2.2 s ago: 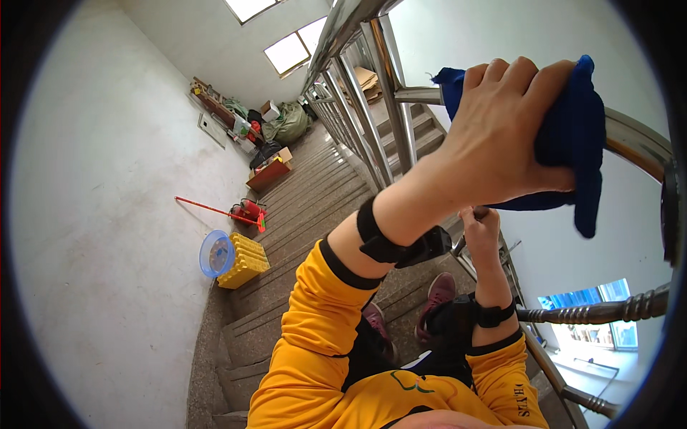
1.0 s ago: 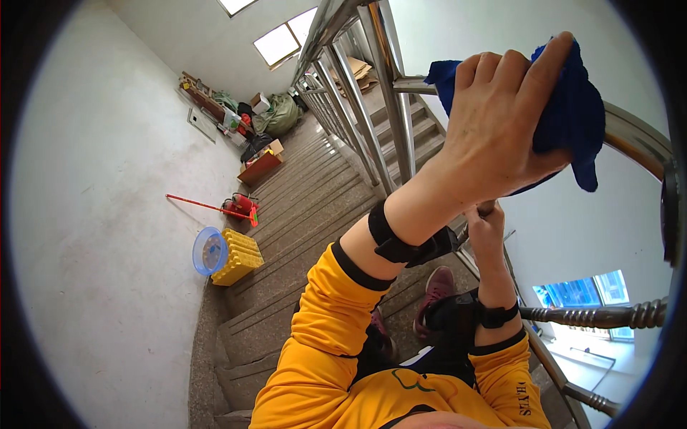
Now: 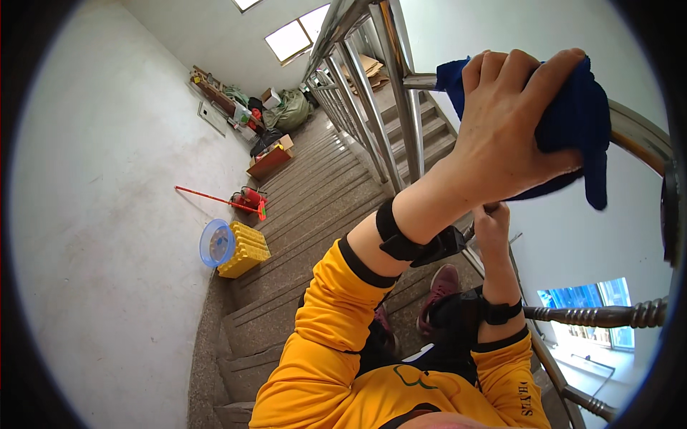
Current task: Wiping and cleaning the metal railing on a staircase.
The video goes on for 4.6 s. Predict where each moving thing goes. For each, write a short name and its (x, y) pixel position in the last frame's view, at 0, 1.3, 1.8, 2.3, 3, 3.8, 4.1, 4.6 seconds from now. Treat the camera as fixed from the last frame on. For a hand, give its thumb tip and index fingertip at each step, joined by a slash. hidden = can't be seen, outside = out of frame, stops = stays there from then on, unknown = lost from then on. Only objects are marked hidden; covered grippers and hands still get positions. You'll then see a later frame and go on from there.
blue cleaning cloth: (567, 118) (524, 145) (521, 166) (524, 186) (517, 191) (518, 185) (508, 192) (498, 199)
left hand: (570, 161)/(569, 53) (532, 191)/(507, 137) (518, 128)/(517, 131) (522, 167)/(523, 163) (518, 165)/(517, 163) (511, 185)/(507, 160) (502, 189)/(502, 168) (490, 204)/(494, 188)
right hand: (468, 197)/(472, 203) (474, 188)/(481, 172) (479, 184)/(490, 159) (478, 181)/(499, 158) (484, 180)/(501, 159) (479, 216)/(501, 191) (505, 209)/(538, 182) (503, 203)/(525, 180)

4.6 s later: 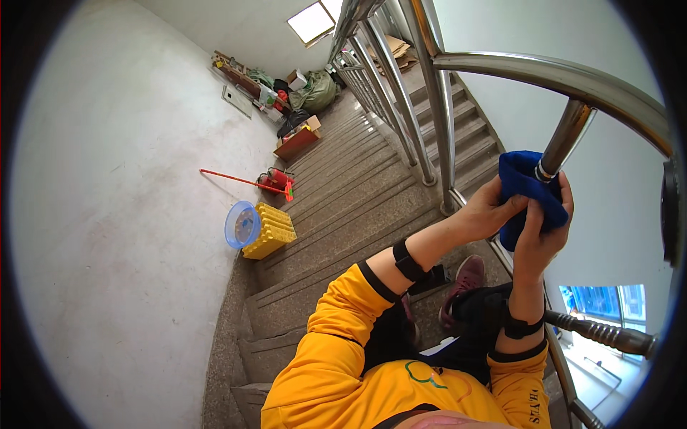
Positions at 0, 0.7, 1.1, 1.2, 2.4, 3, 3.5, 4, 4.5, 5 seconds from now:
blue cleaning cloth: (534, 194) (533, 189) (514, 201) (512, 197) (514, 199) (516, 201) (531, 188) (518, 195) (538, 192) (510, 204)
left hand: (524, 199)/(529, 181) (529, 198)/(534, 191) (518, 205)/(523, 204) (517, 206)/(522, 205) (518, 212)/(524, 207) (521, 216)/(524, 203) (531, 209)/(532, 176) (518, 202)/(527, 199) (535, 190)/(539, 184) (512, 210)/(519, 205)
right hand: (539, 199)/(562, 176) (537, 203)/(563, 174) (533, 192)/(548, 176) (533, 192)/(547, 176) (530, 192)/(539, 177) (526, 194)/(539, 177) (542, 200)/(558, 178) (521, 197)/(545, 175) (558, 206)/(554, 187) (539, 193)/(534, 180)

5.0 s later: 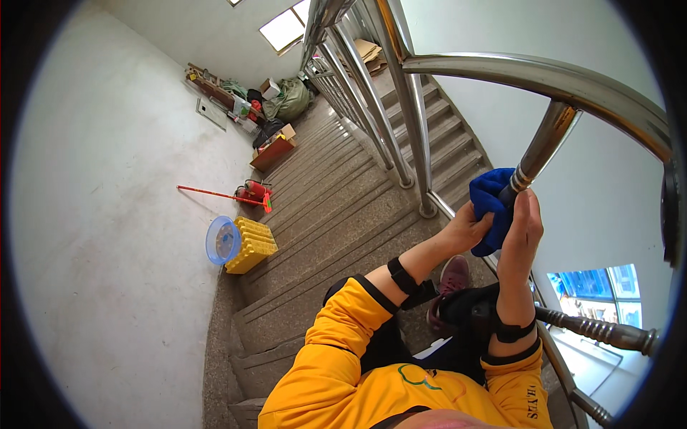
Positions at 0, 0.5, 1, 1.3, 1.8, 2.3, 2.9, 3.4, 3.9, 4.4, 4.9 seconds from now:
blue cleaning cloth: (491, 206) (489, 201) (497, 163) (543, 160) (440, 136) (535, 100) (438, 58) (415, 96) (420, 98) (416, 156) (427, 206)
left hand: (494, 211)/(500, 206) (488, 198)/(496, 195) (482, 168)/(495, 142) (539, 137)/(540, 142) (424, 133)/(439, 111) (542, 137)/(523, 51) (456, 82)/(432, 47) (442, 117)/(430, 102) (427, 79)/(399, 64) (418, 130)/(431, 138) (420, 188)/(430, 194)
right hand: (520, 194)/(515, 181) (527, 202)/(528, 179) (522, 201)/(527, 179) (486, 204)/(503, 182) (486, 199)/(497, 185) (484, 204)/(495, 190) (482, 209)/(497, 189) (481, 207)/(499, 188) (482, 214)/(500, 192) (485, 219)/(503, 194) (481, 222)/(499, 197)

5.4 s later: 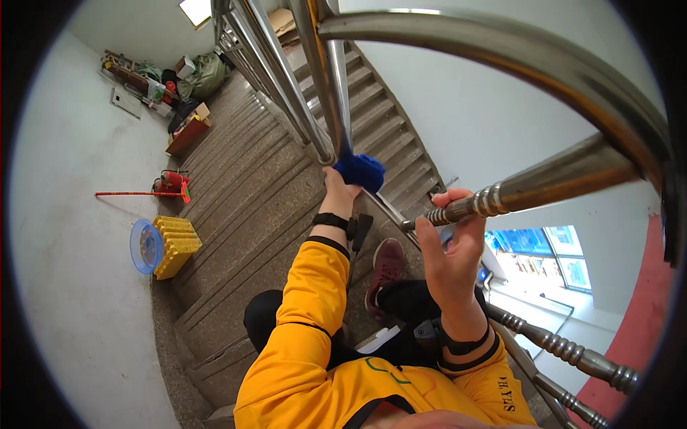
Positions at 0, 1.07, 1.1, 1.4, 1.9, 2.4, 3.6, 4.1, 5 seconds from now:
blue cleaning cloth: (362, 172) (307, 156) (322, 160) (357, 221) (405, 224) (354, 187) (389, 209) (405, 205) (405, 205)
left hand: (323, 164)/(346, 156) (257, 146)/(292, 121) (275, 149)/(306, 130) (334, 195)/(353, 197) (375, 205)/(404, 201) (367, 183)/(362, 188) (393, 233)/(408, 183) (412, 218)/(421, 187) (398, 207)/(393, 179)
right hand: (422, 223)/(445, 196) (426, 202)/(445, 181) (428, 203)/(447, 181) (428, 212)/(449, 187) (435, 215)/(457, 192) (428, 221)/(449, 196) (438, 195)/(446, 181) (428, 201)/(441, 187) (429, 198)/(444, 188)

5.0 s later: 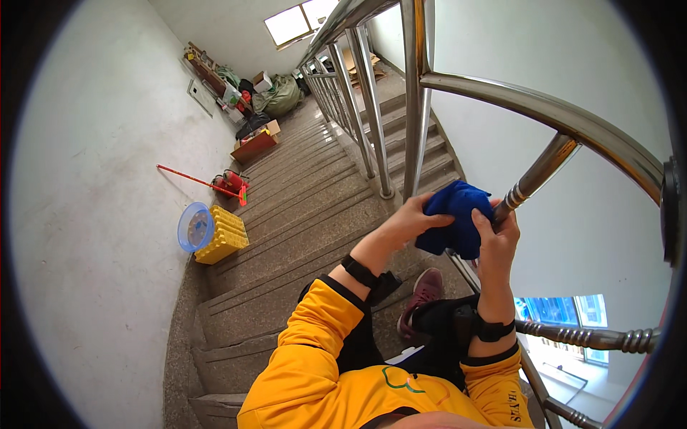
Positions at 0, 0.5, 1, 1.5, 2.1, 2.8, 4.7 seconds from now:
blue cleaning cloth: (457, 218) (434, 223) (437, 216) (436, 200) (467, 206) (462, 205) (528, 203)
left hand: (452, 218)/(450, 201) (417, 200)/(427, 188) (423, 192)/(433, 173) (428, 176)/(426, 159) (444, 185)/(464, 174) (449, 195)/(451, 168) (538, 199)/(532, 172)
right hand: (476, 211)/(488, 206) (478, 209)/(487, 205) (479, 209)/(487, 204) (475, 211)/(483, 209) (469, 213)/(488, 205) (475, 208)/(487, 203) (472, 211)/(497, 187)

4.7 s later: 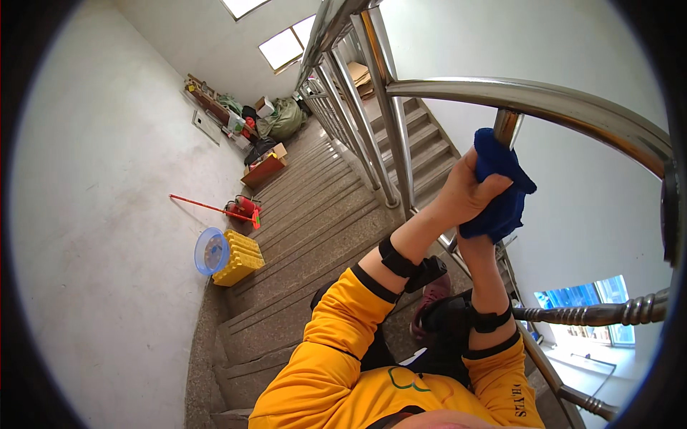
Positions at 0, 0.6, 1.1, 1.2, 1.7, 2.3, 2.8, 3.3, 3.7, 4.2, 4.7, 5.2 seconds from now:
blue cleaning cloth: (501, 188) (492, 192) (486, 198) (483, 198) (455, 189) (463, 235) (454, 242) (457, 233) (457, 228) (467, 203) (463, 202) (459, 194)
left hand: (509, 182)/(502, 157) (497, 198)/(492, 167) (488, 208)/(488, 178) (483, 207)/(484, 183) (443, 182)/(460, 180) (471, 253)/(475, 231) (466, 255)/(465, 236) (473, 246)/(469, 234) (475, 239)/(479, 224) (486, 233)/(486, 194) (482, 229)/(483, 197) (476, 224)/(477, 188)
right hand: (456, 205)/(477, 179) (454, 213)/(473, 187) (457, 214)/(472, 188) (458, 213)/(473, 186) (484, 211)/(514, 183) (470, 210)/(498, 185) (467, 210)/(496, 185) (464, 210)/(480, 187) (462, 211)/(478, 189) (468, 209)/(485, 186) (467, 209)/(483, 187) (462, 217)/(486, 191)

